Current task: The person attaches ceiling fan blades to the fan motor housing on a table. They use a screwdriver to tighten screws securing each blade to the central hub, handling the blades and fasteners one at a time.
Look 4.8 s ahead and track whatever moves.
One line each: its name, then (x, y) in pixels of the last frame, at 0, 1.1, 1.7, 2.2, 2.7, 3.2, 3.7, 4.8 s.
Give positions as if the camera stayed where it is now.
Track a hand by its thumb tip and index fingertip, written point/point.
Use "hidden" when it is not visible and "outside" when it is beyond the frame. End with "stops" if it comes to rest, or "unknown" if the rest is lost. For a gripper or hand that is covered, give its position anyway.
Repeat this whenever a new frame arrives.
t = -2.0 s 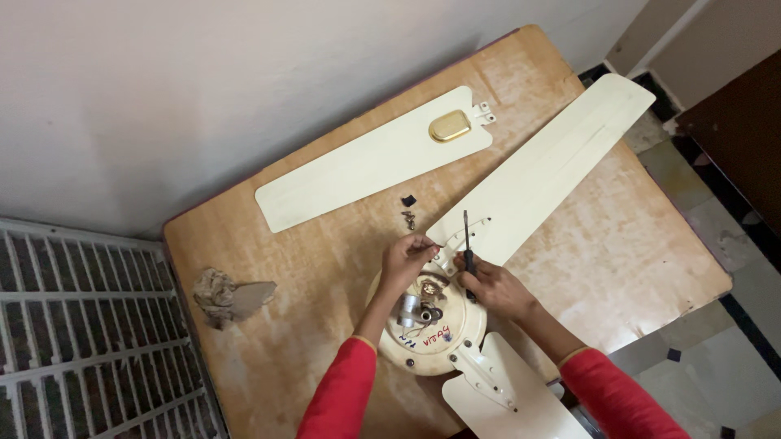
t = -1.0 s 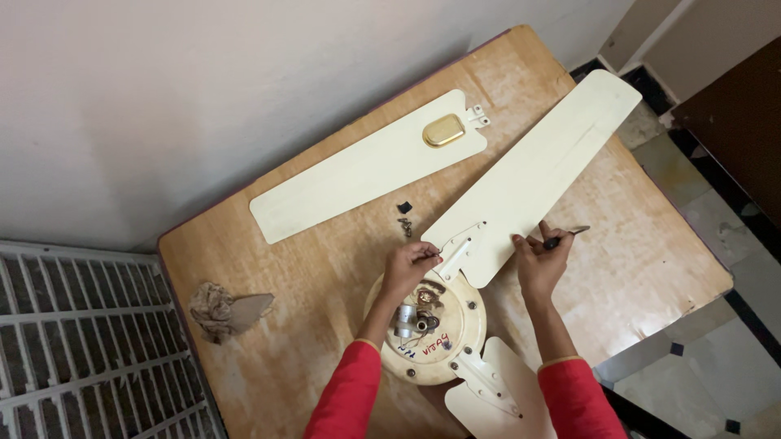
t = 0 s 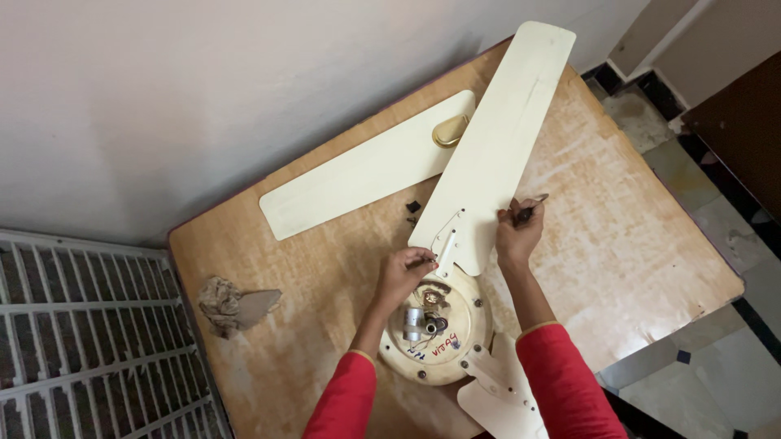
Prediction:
black-handled screwdriver: (528, 211) (530, 222) (511, 248) stops
right hand: (502, 212)/(519, 207) (499, 219)/(516, 220) (478, 253)/(495, 251) (481, 251)/(494, 249) (484, 252)/(497, 252) stops

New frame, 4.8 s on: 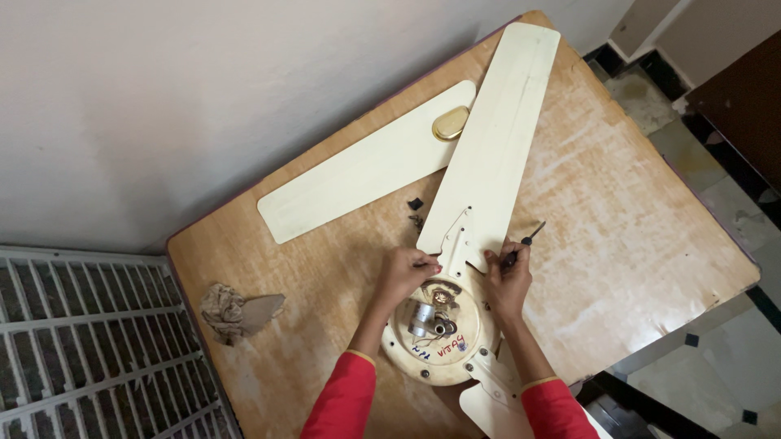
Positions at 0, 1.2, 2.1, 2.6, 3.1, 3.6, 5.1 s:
black-handled screwdriver: (522, 246) (521, 245) (518, 247) (517, 249) (520, 250) (524, 249) (563, 268)
plain cream fan blade: (493, 143) (494, 142) (491, 144) (490, 146) (488, 145) (491, 140) (509, 154)
small metal screw: (437, 261) (439, 261) (437, 260) (436, 260) (437, 260) (440, 257) (464, 269)
left hand: (437, 269)/(436, 262) (434, 265)/(439, 264) (433, 267)/(440, 262) (429, 268)/(437, 263) (432, 268)/(436, 258) (436, 265)/(439, 256) (461, 275)/(465, 268)
right hand: (491, 251)/(504, 255) (490, 250)/(504, 254) (486, 250)/(501, 252) (483, 253)/(499, 254) (492, 258)/(503, 253) (494, 254)/(507, 253) (534, 264)/(544, 264)

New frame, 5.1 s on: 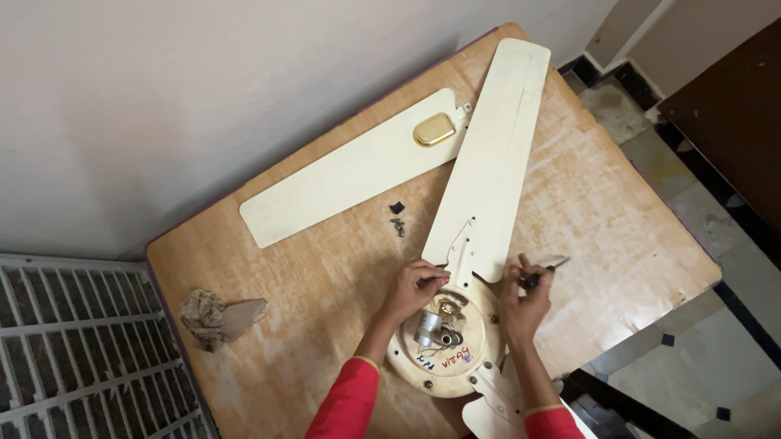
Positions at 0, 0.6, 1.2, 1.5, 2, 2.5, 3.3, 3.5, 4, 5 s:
black-handled screwdriver: (543, 273) (496, 278) (477, 272) (470, 271) (467, 268) (460, 264) (450, 278) (455, 278) (454, 278) (476, 276)
right hand: (515, 270)/(525, 270) (508, 274)/(503, 269) (475, 269)/(476, 264) (456, 271)/(464, 265) (456, 270)/(472, 256) (457, 268)/(466, 253) (463, 292)/(453, 285) (466, 286)/(459, 279) (459, 287)/(458, 281) (488, 278)/(492, 272)

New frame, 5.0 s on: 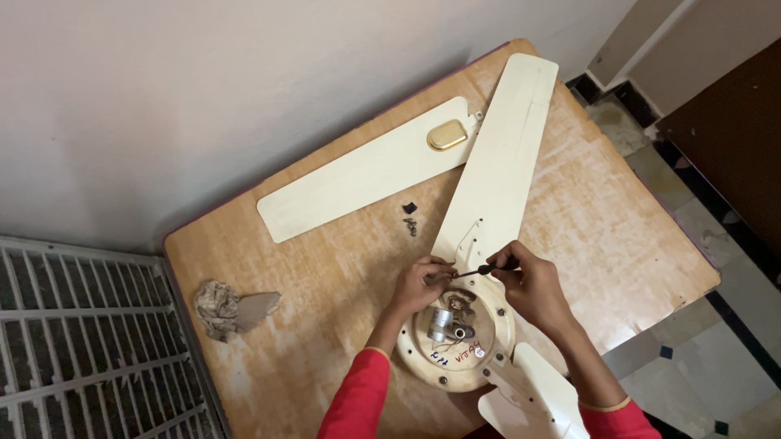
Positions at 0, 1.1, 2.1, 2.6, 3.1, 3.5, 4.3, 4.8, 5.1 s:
black-handled screwdriver: (487, 268) (479, 269) (471, 268) (470, 267) (475, 262) (474, 261) (469, 259) (470, 265) (472, 264)
left hand: (447, 280)/(454, 269) (451, 280)/(452, 268) (451, 282)/(453, 275) (453, 280)/(455, 271) (451, 276)/(455, 269) (458, 278)/(454, 272) (462, 283)/(459, 275) (456, 279)/(460, 273) (465, 282)/(459, 274)
right hand: (499, 271)/(503, 265) (490, 276)/(491, 270) (470, 277)/(475, 268) (467, 273)/(477, 263) (467, 269)/(482, 259) (459, 263)/(481, 256) (468, 267)/(479, 257) (459, 264)/(485, 268) (461, 260)/(492, 272)

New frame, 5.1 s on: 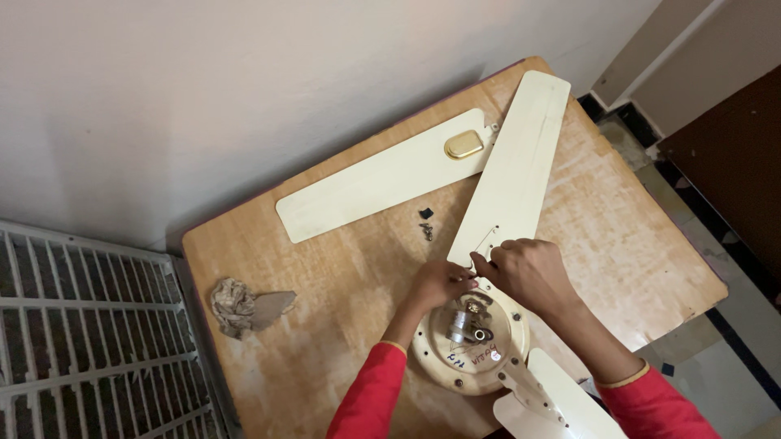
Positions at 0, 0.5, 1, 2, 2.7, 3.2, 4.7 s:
left hand: (477, 284)/(471, 276) (480, 277)/(468, 287) (470, 281)/(470, 268) (473, 273)/(485, 264) (487, 272)/(492, 263) (480, 272)/(488, 258) (489, 268)/(491, 261)
right hand: (478, 259)/(508, 272) (493, 264)/(483, 246) (481, 259)/(497, 252) (492, 263)/(481, 250) (481, 256)/(515, 263) (498, 263)/(486, 253) (479, 254)/(507, 261)

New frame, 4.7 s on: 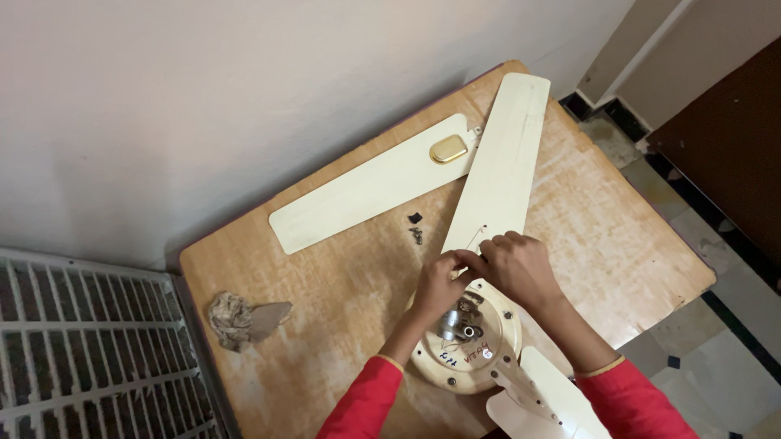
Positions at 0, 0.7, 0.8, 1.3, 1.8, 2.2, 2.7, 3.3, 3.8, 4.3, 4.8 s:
black-handled screwdriver: (476, 263) (472, 261) (472, 260) (467, 259) (458, 259) (457, 256) (469, 265) (465, 253) (482, 227) (482, 230) (492, 240)
left hand: (477, 270)/(478, 264) (475, 267)/(470, 251) (478, 269)/(472, 256) (466, 267)/(475, 261) (467, 265)/(469, 258) (456, 268)/(461, 258) (470, 271)/(474, 261) (457, 279)/(460, 264) (411, 250)/(411, 236) (409, 230)/(411, 226) (408, 235)/(415, 231)
right hand: (464, 257)/(493, 262) (485, 264)/(469, 254) (479, 265)/(474, 257) (471, 257)/(484, 255) (462, 255)/(454, 252) (453, 245)/(472, 253) (484, 273)/(477, 265) (469, 259)/(476, 256) (513, 221)/(508, 227) (500, 249)/(493, 245) (509, 259)/(501, 256)

